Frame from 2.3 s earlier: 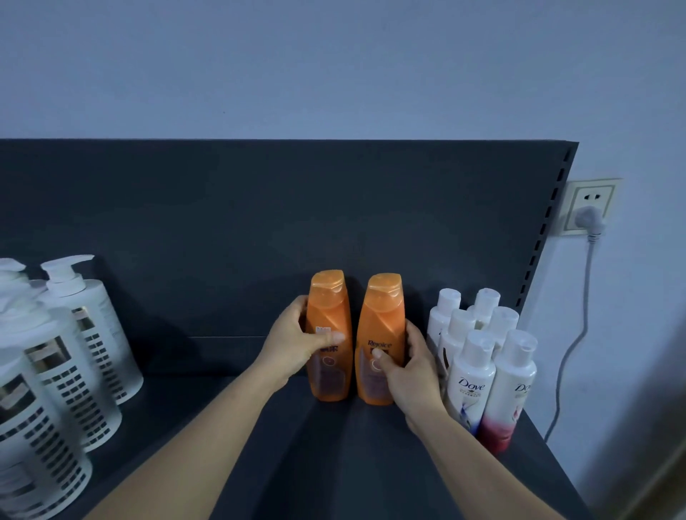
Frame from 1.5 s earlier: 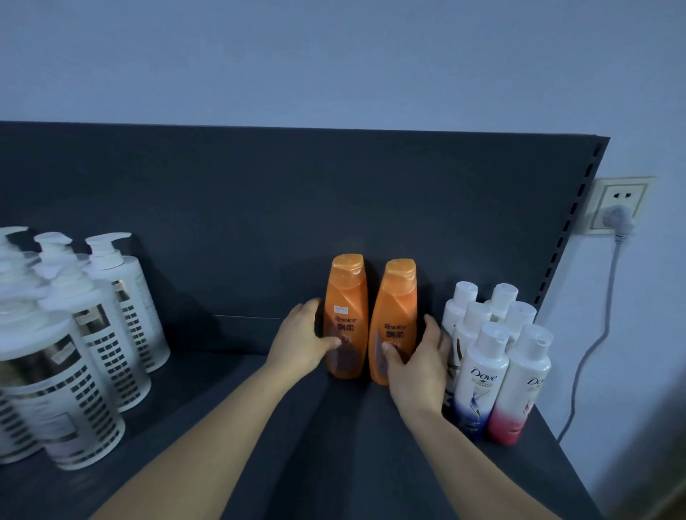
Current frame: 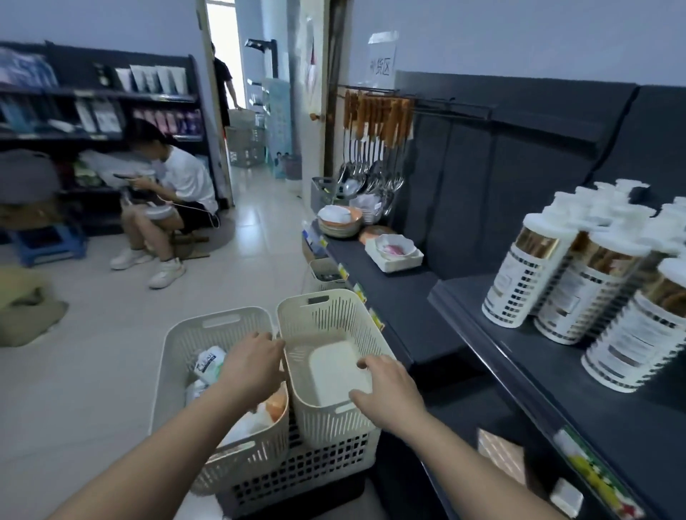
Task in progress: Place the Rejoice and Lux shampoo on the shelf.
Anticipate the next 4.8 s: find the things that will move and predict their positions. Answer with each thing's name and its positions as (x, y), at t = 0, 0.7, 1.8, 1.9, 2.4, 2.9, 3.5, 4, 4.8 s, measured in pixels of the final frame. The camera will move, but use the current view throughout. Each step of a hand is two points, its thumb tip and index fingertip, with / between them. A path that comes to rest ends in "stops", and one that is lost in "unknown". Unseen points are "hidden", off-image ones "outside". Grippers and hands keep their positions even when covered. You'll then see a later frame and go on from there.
orange Rejoice shampoo bottle: (275, 404) (275, 404) (221, 348) (205, 353) (198, 370) (199, 363) (239, 323) (335, 340) outside
white and purple Lux bottle: hidden (268, 372) (268, 372) (268, 372) (244, 376) (247, 355) (280, 327) (381, 364) outside
left hand: (287, 369)/(280, 347) (224, 381)/(218, 369) (229, 340)/(229, 339) (223, 338)/(216, 342) (202, 347)/(204, 358) (201, 342)/(206, 351) (243, 312)/(249, 316) (342, 327)/(351, 327) outside
right hand: (350, 386)/(356, 359) (260, 388)/(263, 381) (234, 313)/(233, 307) (248, 337)/(252, 335) (247, 391)/(266, 380) (234, 353)/(243, 354) (272, 321)/(276, 321) (369, 358)/(384, 352) outside

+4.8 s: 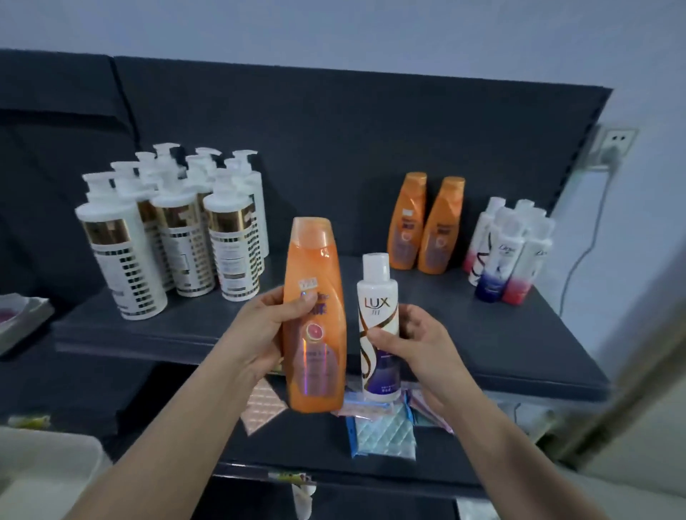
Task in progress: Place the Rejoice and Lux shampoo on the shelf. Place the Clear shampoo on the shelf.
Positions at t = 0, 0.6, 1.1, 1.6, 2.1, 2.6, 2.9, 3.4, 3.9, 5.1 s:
orange Rejoice shampoo bottle: (314, 315) (410, 240) (424, 236) (420, 236) (414, 232) stops
white and purple Lux bottle: (378, 327) (477, 281) (515, 281) (514, 279) (511, 275) (511, 276) (510, 274) (510, 274) hidden hidden
left hand: (319, 302)/(321, 293) (416, 241)/(411, 228) (427, 241)/(422, 226) (420, 252)/(411, 230) (413, 248)/(405, 229) (405, 249)/(394, 229) (395, 264)/(379, 242) (327, 311)/(306, 284) (142, 444)/(108, 425) outside
right hand: (368, 335)/(377, 313) (472, 286)/(478, 270) (513, 288)/(513, 271) (507, 291)/(515, 269) (505, 291)/(519, 273) (510, 285)/(533, 261) (506, 271)/(514, 260) (393, 317)/(387, 291) (252, 391)/(242, 359) outside

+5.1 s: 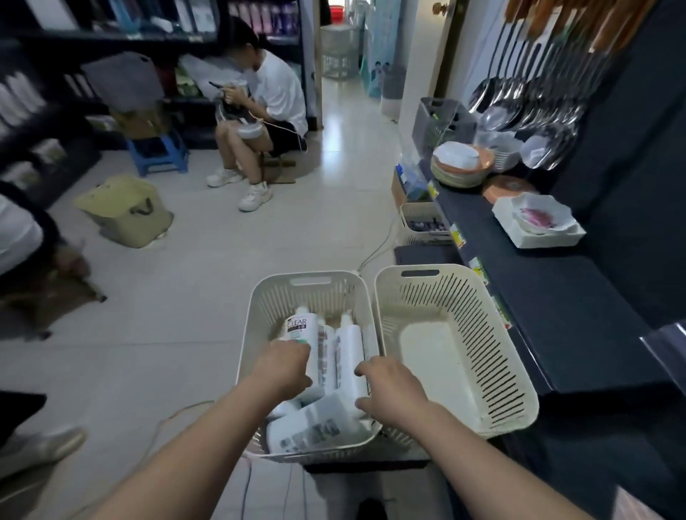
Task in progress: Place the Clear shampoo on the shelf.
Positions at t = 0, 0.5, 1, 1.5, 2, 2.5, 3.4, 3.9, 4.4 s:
white and green Clear pump bottle: (316, 426) (316, 426) (326, 405) (317, 357) (329, 330) (341, 334) (416, 350) outside hidden
white and green Clear pump bottle: (303, 345) (303, 345) (303, 345) (303, 345) (300, 352) (306, 361) (348, 330) (523, 446) hidden
left hand: (307, 376)/(301, 354) (297, 413)/(297, 393) (312, 435)/(311, 398) (309, 340)/(306, 331) (293, 311)/(293, 314) (322, 350)/(308, 351) (347, 301)/(359, 315) (586, 505)/(541, 418) unknown
right hand: (358, 395)/(358, 368) (366, 406)/(354, 400) (313, 382)/(321, 376) (305, 298)/(316, 313) (311, 332)/(327, 322) (321, 335)/(344, 327) (395, 355)/(418, 350) outside unknown

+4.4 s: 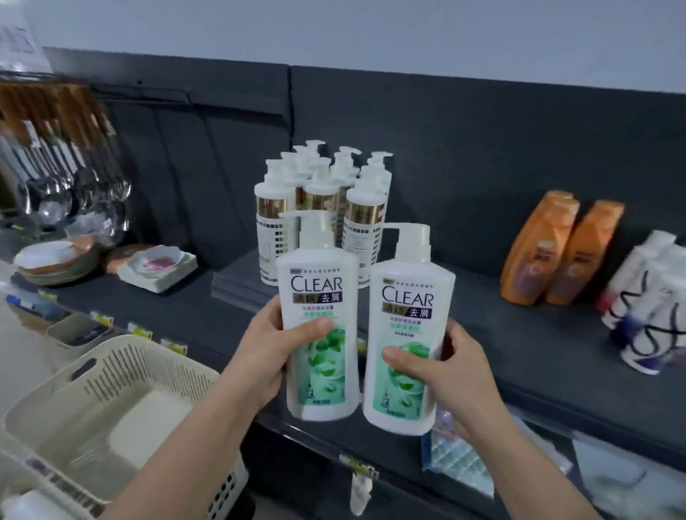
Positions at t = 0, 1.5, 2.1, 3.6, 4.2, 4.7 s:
white and green Clear pump bottle: (407, 341) (475, 243) (474, 231) (487, 229) hidden hidden
white and green Clear pump bottle: (319, 330) (425, 232) (431, 223) (445, 221) hidden hidden
left hand: (329, 332)/(323, 301) (428, 253)/(420, 224) (427, 244)/(416, 223) (365, 303)/(351, 275) (141, 464)/(109, 442) outside
right hand: (383, 362)/(408, 329) (456, 267)/(475, 250) (458, 252)/(480, 242) (386, 311)/(384, 279) (222, 410)/(210, 373) outside/(14, 486)

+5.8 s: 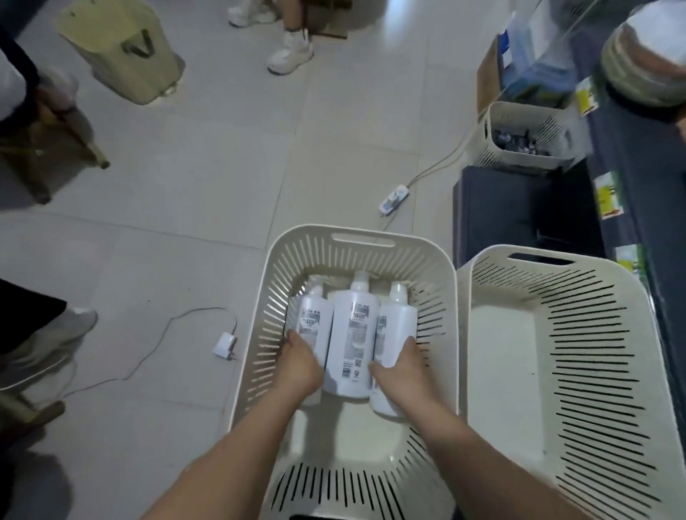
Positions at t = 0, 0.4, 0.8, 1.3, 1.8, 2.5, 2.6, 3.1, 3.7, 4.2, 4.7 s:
white and green Clear pump bottle: (311, 338) (313, 341) (317, 339) (309, 358) (346, 320) (316, 371) (317, 376) (316, 390) (310, 374) (308, 337) (400, 308)
white and green Clear pump bottle: (352, 341) (352, 341) (352, 341) (352, 341) (352, 341) (355, 345) (355, 345) (355, 387) (348, 384) (372, 360) (604, 459)
left hand: (308, 360)/(289, 338) (316, 350)/(294, 340) (306, 360)/(295, 333) (339, 346)/(317, 320) (325, 316)/(324, 300) (340, 357)/(324, 344) (339, 361)/(322, 346) (336, 383)/(322, 356) (326, 374)/(314, 354) (320, 340)/(313, 323) (454, 315)/(456, 322)
right hand: (364, 364)/(391, 349) (370, 353)/(393, 340) (311, 302)/(326, 281) (309, 291)/(319, 307) (370, 284)/(368, 261) (337, 302)/(362, 287) (358, 297)/(367, 283) (314, 328)/(318, 326) (321, 349)/(361, 311) (367, 333)/(359, 314) (610, 365)/(545, 355)

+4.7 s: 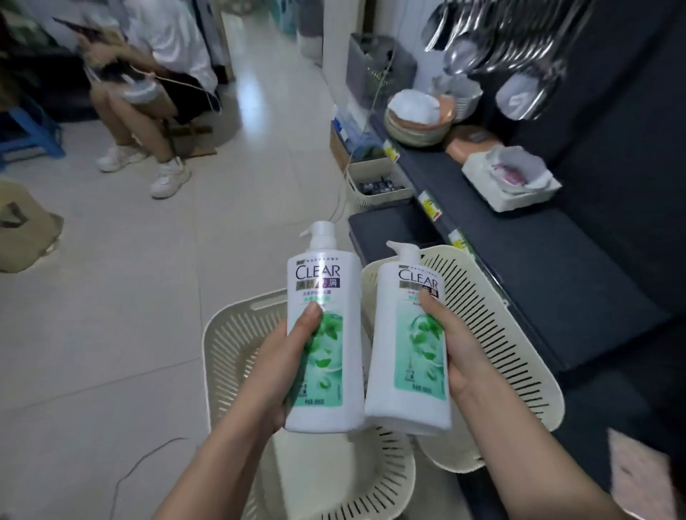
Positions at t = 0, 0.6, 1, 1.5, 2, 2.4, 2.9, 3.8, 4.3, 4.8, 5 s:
white and green Clear pump bottle: (325, 338) (611, 442) outside hidden hidden outside outside outside outside outside hidden
white and green Clear pump bottle: (409, 343) outside hidden hidden hidden hidden hidden hidden hidden hidden hidden
left hand: (321, 311)/(338, 318) (684, 437)/(653, 429) unknown
right hand: (407, 299)/(393, 313) outside unknown

